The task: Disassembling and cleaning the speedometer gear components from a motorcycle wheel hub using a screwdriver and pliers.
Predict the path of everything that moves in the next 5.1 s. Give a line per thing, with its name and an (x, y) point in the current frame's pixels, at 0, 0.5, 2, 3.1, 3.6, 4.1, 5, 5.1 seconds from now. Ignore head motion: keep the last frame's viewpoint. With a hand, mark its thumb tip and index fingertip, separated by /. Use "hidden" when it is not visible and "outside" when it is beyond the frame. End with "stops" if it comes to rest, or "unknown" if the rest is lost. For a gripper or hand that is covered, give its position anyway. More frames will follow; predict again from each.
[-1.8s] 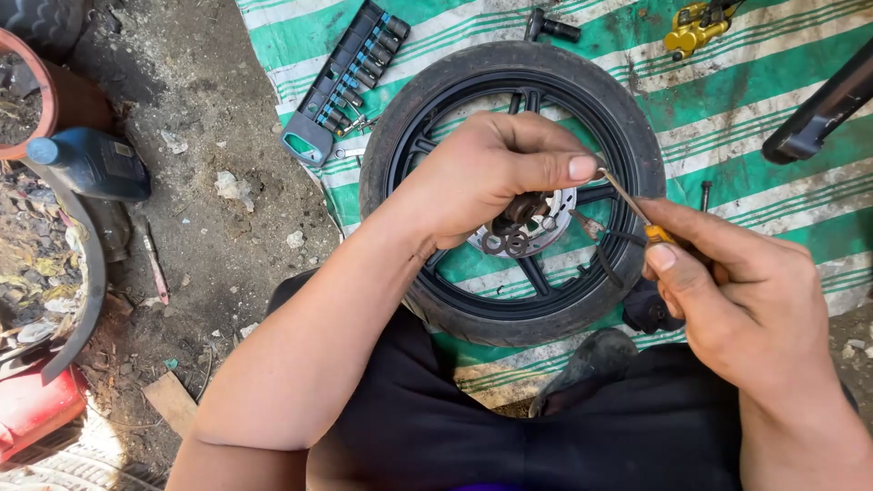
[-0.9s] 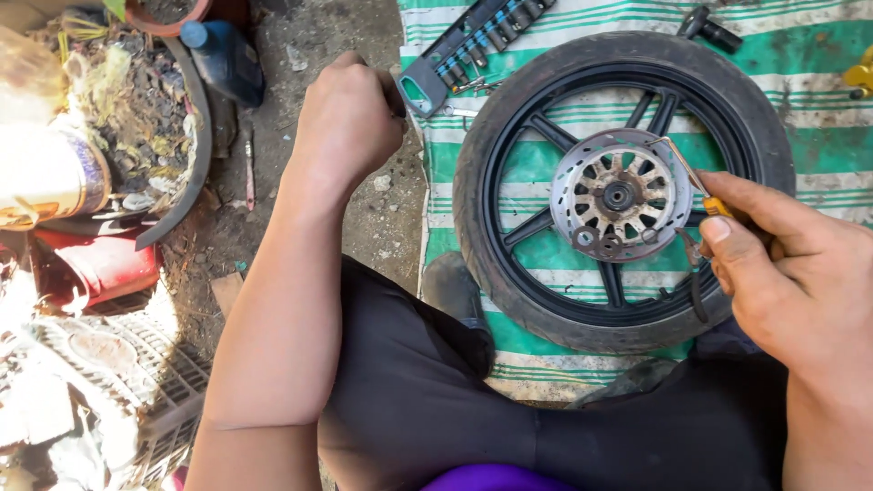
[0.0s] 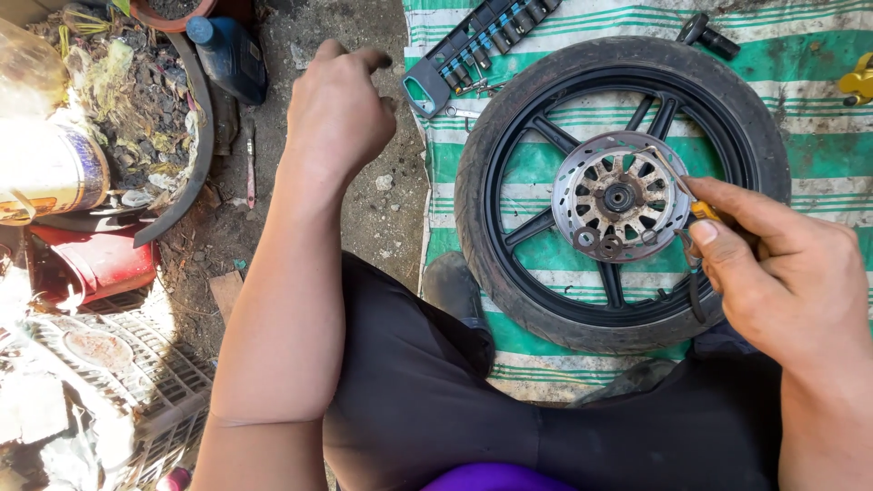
round metal speedometer gear housing: (459, 133) (579, 191) (671, 191) (650, 249) (652, 255) (669, 169) (653, 174) (656, 179)
yellow-handled bent screwdriver: (697, 206) (688, 256) (760, 240) (733, 259) (728, 259) (803, 240) (734, 229) (736, 231)
left hand: (382, 105)/(381, 63) (514, 39)/(622, 131) (602, 79)/(691, 114) (682, 90)/(718, 240) (696, 105)/(715, 236) (668, 75)/(723, 167) (593, 62)/(669, 137) (596, 66)/(671, 143)
right hand: (708, 234)/(703, 191) (693, 292)/(682, 230) (759, 262)/(769, 215) (753, 284)/(735, 237) (748, 284)/(732, 239) (802, 264)/(820, 214) (733, 263)/(735, 204) (737, 264)/(738, 208)

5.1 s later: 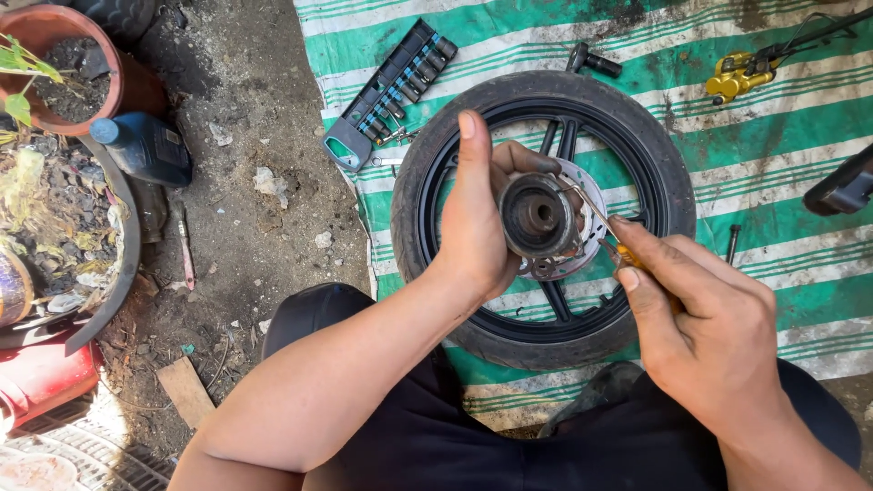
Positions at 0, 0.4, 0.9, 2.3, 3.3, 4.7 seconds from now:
round metal speedometer gear housing: (540, 214) (549, 229) (545, 236) (538, 297) (533, 284) (518, 210)
yellow-handled bent screwdriver: (622, 248) (618, 244) (622, 248) (605, 279) (611, 265) (608, 249)
left hand: (457, 122)/(547, 176) (473, 128)/(554, 196) (477, 120)/(558, 212) (571, 166)/(574, 328) (559, 148)/(565, 303) (463, 129)/(533, 169)
right hand: (631, 278)/(618, 227) (628, 271)/(617, 222) (641, 280)/(625, 229) (637, 300)/(602, 267) (649, 279)/(607, 247) (629, 273)/(611, 232)

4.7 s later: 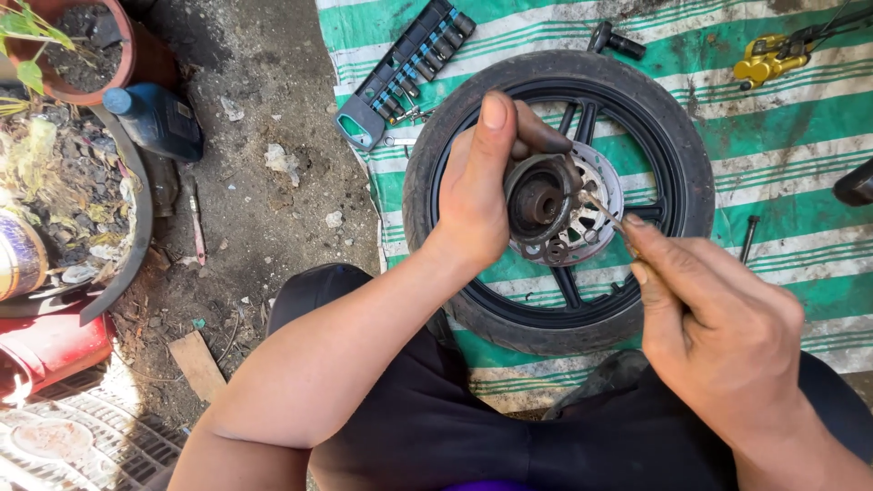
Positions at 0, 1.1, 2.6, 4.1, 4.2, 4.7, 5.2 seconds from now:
round metal speedometer gear housing: (540, 199) (529, 180) (540, 184) stops
yellow-handled bent screwdriver: (630, 243) (571, 268) (592, 260) (603, 255) (597, 266) stops
left hand: (487, 111)/(556, 157) (438, 108)/(523, 119) (444, 111)/(537, 125) (490, 128)/(556, 137) (482, 121)/(551, 132) stops
right hand: (650, 268)/(635, 225) (575, 300)/(567, 248) (601, 272)/(598, 236) (623, 285)/(610, 238) (618, 294)/(603, 254) (625, 293)/(611, 250) (618, 291)/(607, 243)

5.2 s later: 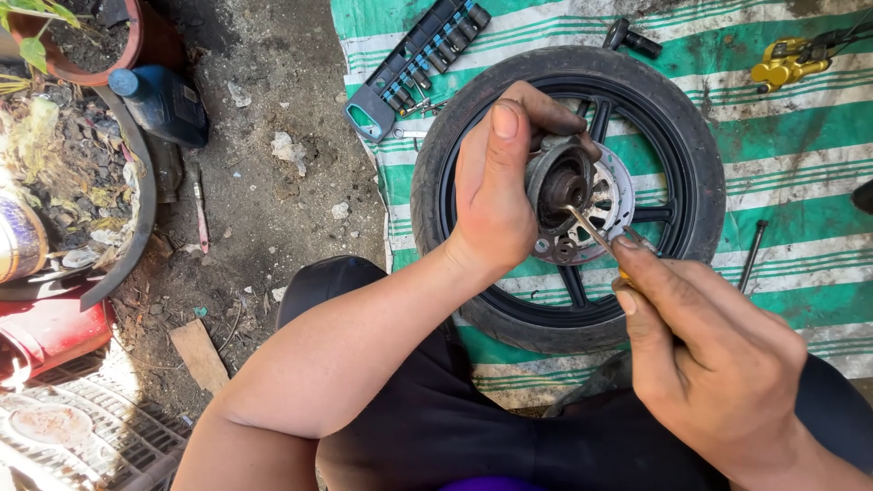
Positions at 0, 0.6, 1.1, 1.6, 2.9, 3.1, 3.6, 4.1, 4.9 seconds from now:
round metal speedometer gear housing: (561, 183) (544, 185) (541, 183) (545, 185) (342, 213) (297, 177) (296, 202) (563, 169) (765, 310)
yellow-handled bent screwdriver: (618, 265) (625, 274) (637, 265) (612, 273) (495, 227) (511, 212) (547, 190) (688, 264) (831, 384)
left hand: (500, 112)/(570, 130) (451, 98)/(550, 126) (453, 91)/(551, 123) (460, 92)/(555, 127) (388, 225)/(396, 207) (322, 193)/(335, 178) (321, 143)/(320, 150) (475, 63)/(600, 110) (751, 180)/(842, 277)
right hand: (635, 294)/(626, 245) (641, 298)/(634, 253) (652, 287)/(648, 245) (621, 307)/(610, 250) (508, 255)/(485, 217) (524, 241)/(507, 197) (558, 217)/(544, 175) (696, 301)/(685, 245) (815, 415)/(846, 363)

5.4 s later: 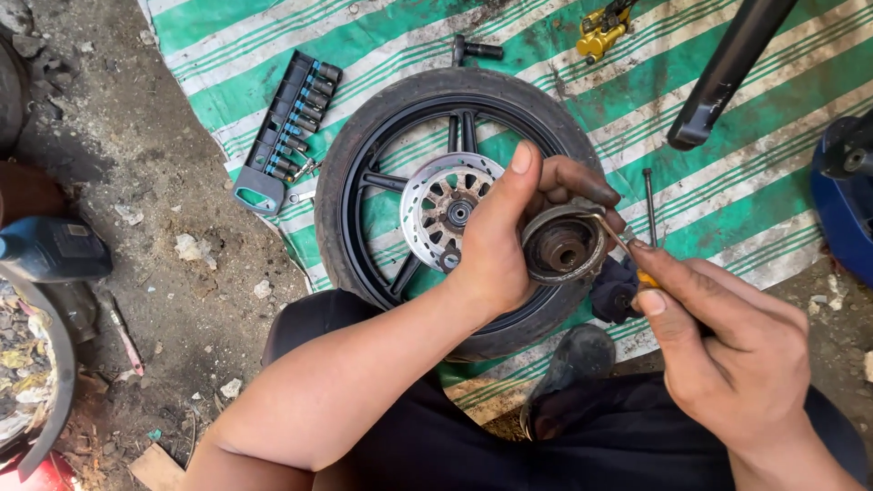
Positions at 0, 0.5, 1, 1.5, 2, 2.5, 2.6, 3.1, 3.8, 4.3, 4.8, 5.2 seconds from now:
round metal speedometer gear housing: (562, 244) (545, 235) (533, 216) (529, 203) (522, 195) (520, 193) (514, 193) (525, 209) (506, 188) (509, 187) (517, 196) (508, 203)
yellow-handled bent screwdriver: (642, 271) (643, 269) (630, 270) (624, 271) (609, 279) (590, 282) (611, 276) (622, 250) (590, 270) (569, 274) (561, 246) (575, 237)
left hand: (499, 139)/(598, 187) (471, 134)/(576, 185) (439, 126)/(556, 162) (431, 125)/(542, 148) (421, 121)/(531, 138) (419, 118)/(527, 135) (415, 117)/(520, 134) (430, 130)/(537, 151) (404, 123)/(511, 130) (396, 134)/(498, 133) (425, 140)/(505, 140) (417, 144)/(508, 148)
right hand: (646, 296)/(648, 249) (661, 301)/(654, 254) (643, 301)/(637, 252) (632, 299)/(628, 250) (618, 305)/(614, 257) (600, 307)/(592, 262) (619, 303)/(617, 254) (630, 275)/(624, 228) (599, 296)/(595, 249) (579, 290)/(562, 250) (574, 267)/(558, 224) (585, 257)/(575, 209)

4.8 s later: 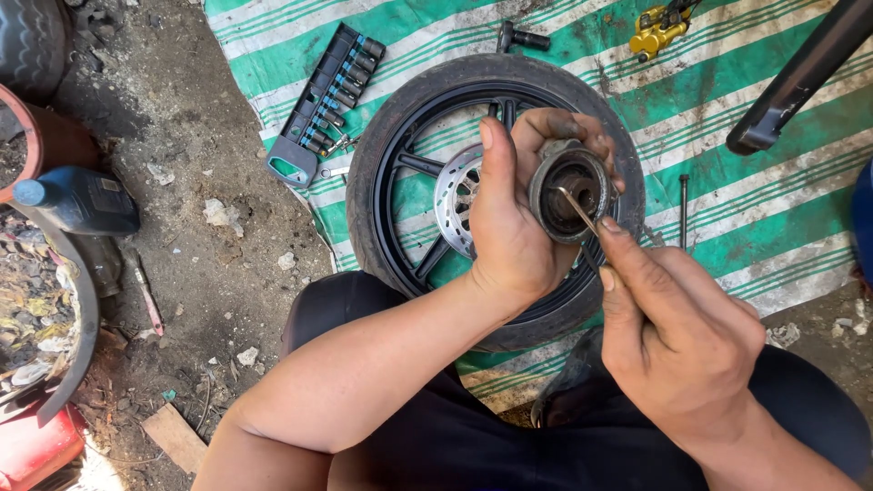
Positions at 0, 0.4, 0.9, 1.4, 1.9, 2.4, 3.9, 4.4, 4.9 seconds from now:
round metal speedometer gear housing: (569, 191) (562, 198) (545, 188) (545, 190) (541, 193) (543, 191) (540, 189) stops
yellow-handled bent screwdriver: (607, 247) (623, 239) (590, 272) (588, 269) (605, 230) (599, 236) (581, 249) (570, 272) (567, 258)
left hand: (480, 124)/(564, 132) (473, 128)/(569, 141) (452, 116)/(542, 133) (451, 120)/(544, 133) (453, 124)/(542, 137) (448, 118)/(547, 132) (453, 114)/(550, 132) stops
right hand: (617, 270)/(609, 224) (631, 261)/(627, 210) (608, 297)/(588, 251) (608, 290)/(589, 244) (615, 251)/(607, 203) (612, 264)/(602, 211) (605, 269)/(581, 226) (605, 287)/(574, 252) (593, 280)/(571, 239)

